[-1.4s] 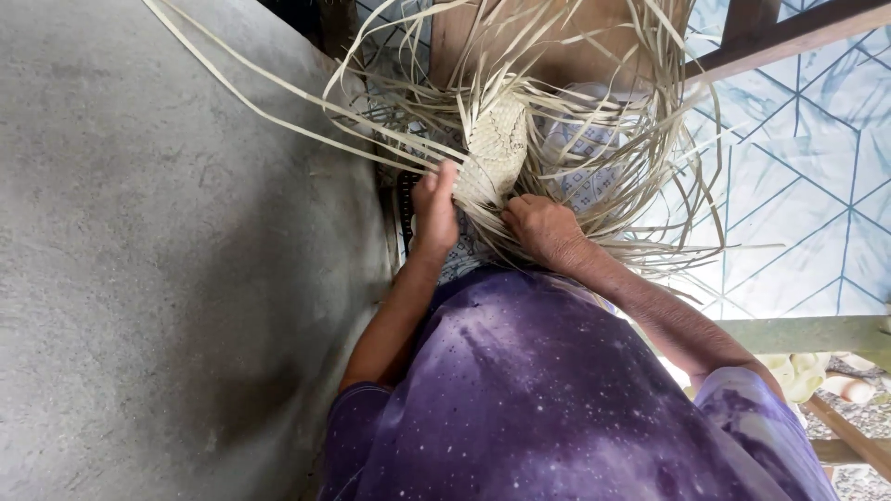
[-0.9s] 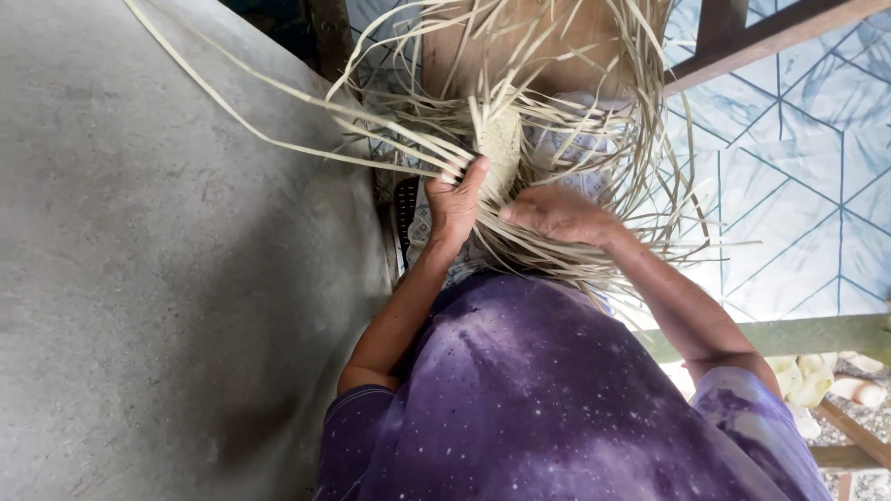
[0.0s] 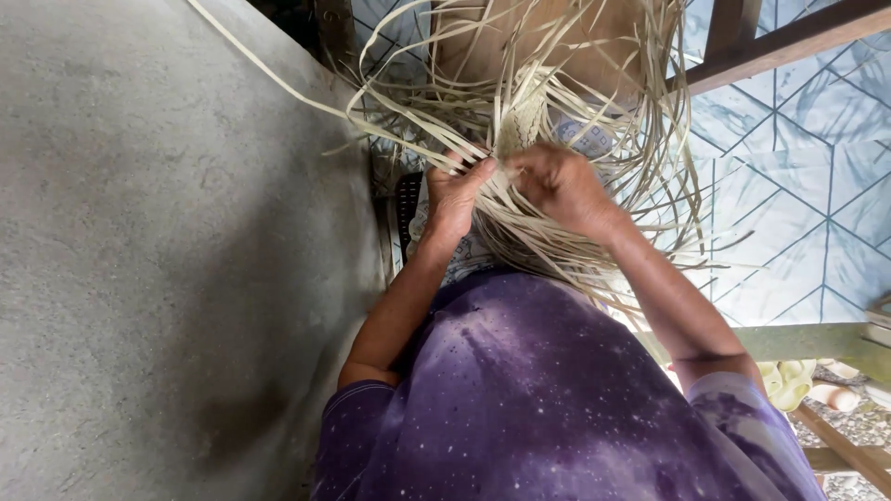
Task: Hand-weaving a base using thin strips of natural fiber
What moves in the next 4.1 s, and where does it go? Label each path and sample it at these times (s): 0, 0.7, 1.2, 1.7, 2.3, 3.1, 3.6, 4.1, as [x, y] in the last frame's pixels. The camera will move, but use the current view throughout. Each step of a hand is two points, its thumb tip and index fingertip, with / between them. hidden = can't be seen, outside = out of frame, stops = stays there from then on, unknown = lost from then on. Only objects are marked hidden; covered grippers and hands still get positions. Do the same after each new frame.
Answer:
partly woven straw base with loose fiber strips: [518, 136] [519, 116] [521, 132] [518, 134] [520, 135] [521, 141] stops
left hand: [499, 162]/[486, 144] [503, 161]/[488, 146] [502, 186]/[469, 181] [496, 158]/[481, 160] [482, 152]/[490, 151] [488, 226]/[477, 242] [490, 170]/[464, 182] [488, 187]/[484, 183]
right hand: [505, 184]/[507, 178] [488, 157]/[488, 156] [449, 199]/[444, 193] [375, 242]/[384, 260] [521, 136]/[518, 184] [496, 171]/[495, 184] [502, 184]/[500, 196] [503, 178]/[501, 195]

